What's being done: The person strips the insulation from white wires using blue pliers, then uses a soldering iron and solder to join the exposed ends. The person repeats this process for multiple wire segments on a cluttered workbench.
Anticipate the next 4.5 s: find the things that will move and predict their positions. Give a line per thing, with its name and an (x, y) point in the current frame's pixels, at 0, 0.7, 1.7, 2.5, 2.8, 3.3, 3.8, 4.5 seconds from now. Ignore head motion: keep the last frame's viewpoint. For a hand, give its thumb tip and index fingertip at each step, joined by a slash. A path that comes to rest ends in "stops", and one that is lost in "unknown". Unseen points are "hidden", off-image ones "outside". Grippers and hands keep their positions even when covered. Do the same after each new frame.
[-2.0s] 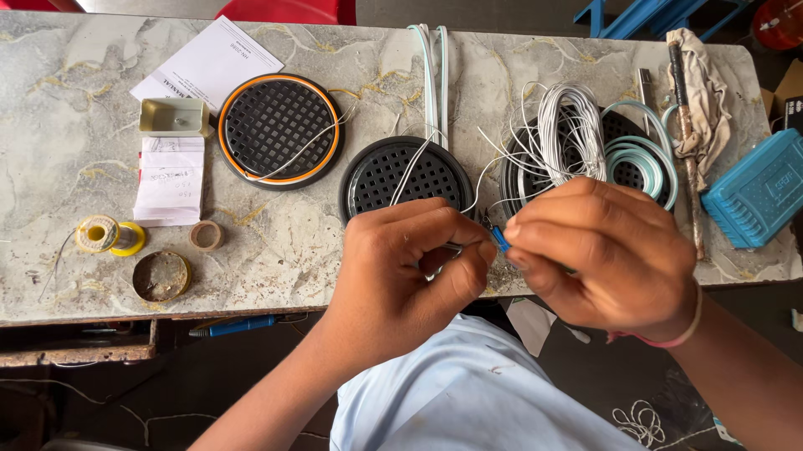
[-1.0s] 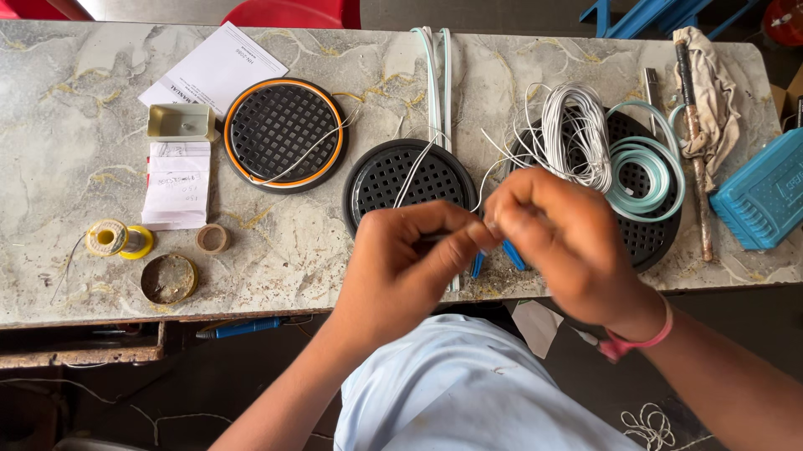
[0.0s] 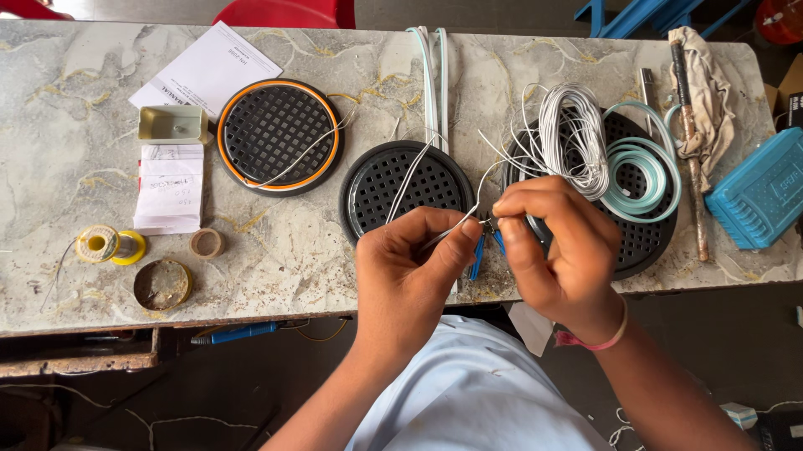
short white wire: (449, 232) (459, 245) (457, 249) (459, 249) (459, 252) (455, 256) (466, 263) (459, 257)
left hand: (470, 230)/(474, 233) (482, 242)/(479, 241) (485, 250)/(491, 257) (486, 248)/(491, 255) (490, 251)/(494, 259) (485, 252)/(485, 255) (491, 260)/(482, 265) (483, 253)/(480, 257)
right hand: (509, 213)/(505, 205) (496, 213)/(507, 212) (516, 243)/(502, 235) (522, 234)/(505, 230) (519, 239)/(504, 235) (502, 234)/(506, 227) (501, 231)/(517, 231) (498, 234)/(507, 225)

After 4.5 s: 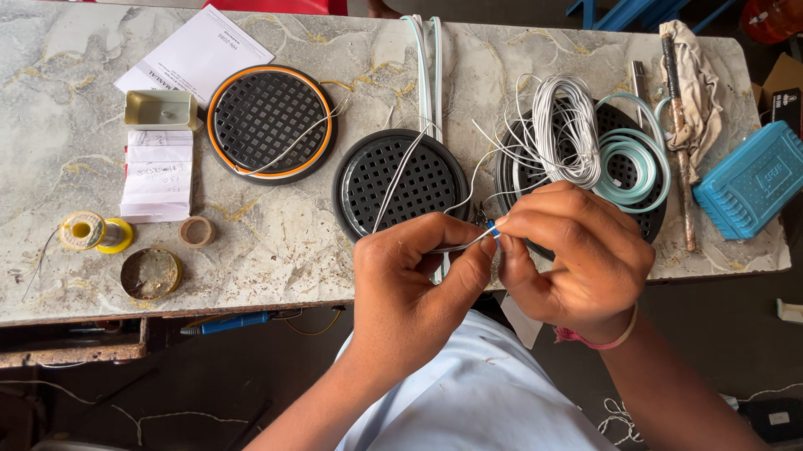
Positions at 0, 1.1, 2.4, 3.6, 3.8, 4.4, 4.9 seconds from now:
left hand: (485, 243)/(482, 247) (487, 245)/(482, 247) (488, 245)/(488, 251) (493, 244)/(493, 253) (490, 242)/(488, 254) (486, 250)/(485, 259) (499, 252)/(499, 257)
right hand: (502, 223)/(511, 214) (504, 229)/(513, 216) (527, 229)/(511, 219) (517, 231)/(509, 233) (523, 223)/(508, 222) (498, 237)/(502, 230) (512, 235)/(513, 225)

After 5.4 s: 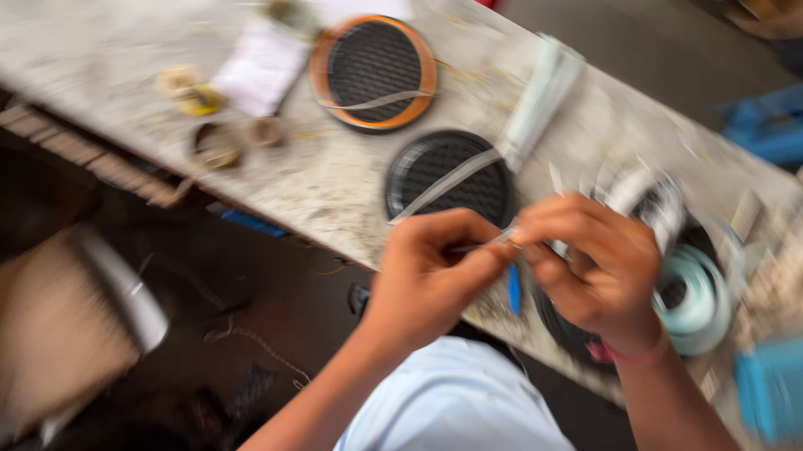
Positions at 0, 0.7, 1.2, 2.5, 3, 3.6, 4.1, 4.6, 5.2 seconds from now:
short white wire: (477, 246) (162, 192) (92, 231) (145, 179) (155, 181) (158, 178) (164, 131) (138, 177) (173, 188)
blue soldering iron with yellow cord: (248, 222) (248, 222) (232, 205) (232, 213) (227, 211) (227, 212) (227, 218) (280, 166) (305, 156)
yellow solder spool: (188, 90) (188, 90) (188, 90) (188, 90) (188, 90) (188, 90) (188, 90) (188, 90) (173, 79)
left hand: (505, 251)/(503, 258) (155, 123)/(158, 112) (87, 133)/(92, 134) (191, 144)/(195, 142) (201, 149)/(197, 146) (205, 142)/(201, 138) (154, 125)/(160, 125) (88, 88)/(100, 91) (174, 86)/(138, 93)
right hand: (530, 242)/(528, 235) (278, 232)/(271, 240) (241, 225)/(252, 206) (249, 227)/(249, 213) (247, 225)/(247, 212) (246, 226)/(247, 218) (226, 223)/(232, 218) (275, 170)/(282, 157) (301, 195)/(308, 173)

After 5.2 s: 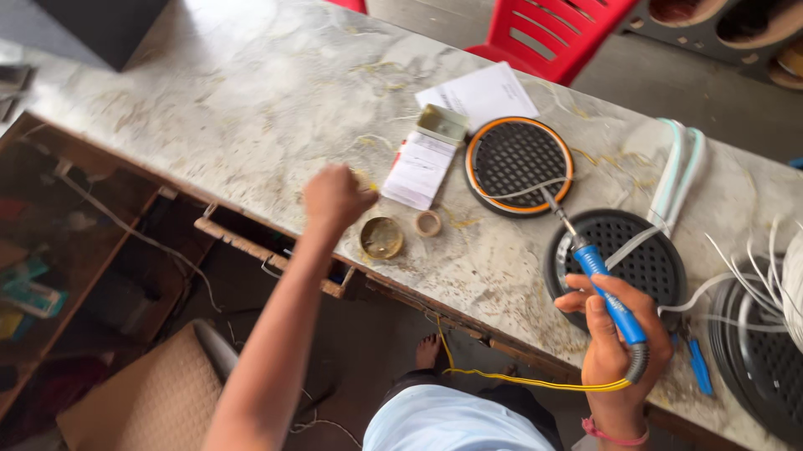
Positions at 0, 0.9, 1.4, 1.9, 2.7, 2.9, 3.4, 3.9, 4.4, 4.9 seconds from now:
short white wire: (412, 288) (528, 311) hidden hidden (475, 344) hidden hidden hidden (463, 316) (496, 343)
blue soldering iron with yellow cord: (590, 261) (651, 266) (592, 283) (617, 276) (710, 391) (707, 391) (732, 398) (691, 341) (684, 325) (679, 347)
yellow solder spool: (365, 188) (591, 239) (524, 256) (502, 260) (505, 251) (505, 251) (497, 231) (489, 225) (474, 235) (474, 235)
left hand: (377, 196)/(350, 204) (576, 228)/(557, 244) (548, 264)/(507, 246) (524, 267)/(487, 254) (500, 302)/(503, 299) (515, 313)/(520, 294) (536, 258)/(522, 252) (501, 238)/(480, 214) (500, 253)/(491, 250) (510, 283)/(510, 284)
right hand: (599, 298)/(600, 276) (602, 299)/(644, 289) (558, 312)/(579, 293) (590, 309)/(598, 292) outside/(727, 400) outside/(724, 401) outside/(752, 408) (719, 362)/(712, 343) (755, 341)/(699, 330) (755, 366)/(696, 352)

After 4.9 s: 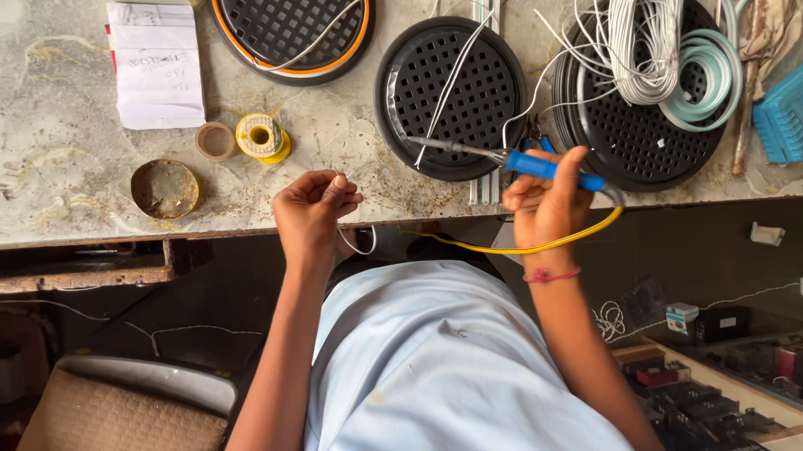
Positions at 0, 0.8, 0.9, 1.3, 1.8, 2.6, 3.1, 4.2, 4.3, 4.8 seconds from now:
short white wire: (358, 248) (353, 246) (353, 246) (351, 245) (350, 245) (350, 246) (350, 246) (467, 196) (478, 203) (490, 193)
blue soldering iron with yellow cord: (522, 163) (485, 143) (484, 140) (476, 134) (477, 134) (472, 135) (474, 136) (652, 212) (645, 218) (592, 205)
left hand: (342, 177)/(344, 177) (331, 167)/(339, 172) (331, 166)/(339, 171) (329, 164)/(338, 170) (328, 163)/(338, 168) (329, 163)/(339, 168) (330, 164)/(340, 169) (464, 197)/(460, 205) (474, 201)/(469, 207) (490, 196)/(487, 202)
right hand: (585, 154)/(537, 161) (528, 127)/(505, 140) (527, 122)/(503, 136) (516, 111)/(491, 131) (517, 108)/(491, 130) (511, 111)/(487, 132) (513, 110)/(488, 132) (673, 226)/(680, 214) (666, 229)/(673, 215) (613, 210)/(614, 202)

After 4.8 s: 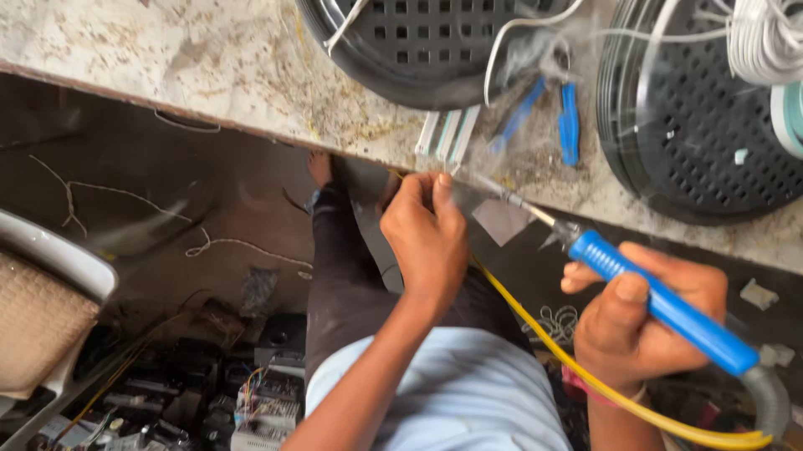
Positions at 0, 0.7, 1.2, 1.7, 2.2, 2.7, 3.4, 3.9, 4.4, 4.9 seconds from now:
short white wire: (448, 173) (443, 176) (477, 233) (442, 183) stops
blue soldering iron with yellow cord: (597, 254) (587, 240) (592, 254) (593, 272) (582, 269) (571, 258) (585, 274) (578, 275) (589, 277) (594, 278)
left hand: (443, 177)/(440, 185) (438, 184)/(435, 188) (447, 194)/(441, 194) (454, 190)/(442, 193) stops
right hand: (632, 284)/(641, 261) (625, 257)/(633, 241) (622, 265)/(626, 254) (618, 285)/(617, 280) (612, 277)/(612, 271) (597, 268)/(596, 262) (607, 285)/(613, 278) (599, 282)/(606, 279) (617, 289)/(619, 284) (622, 292)/(622, 284)

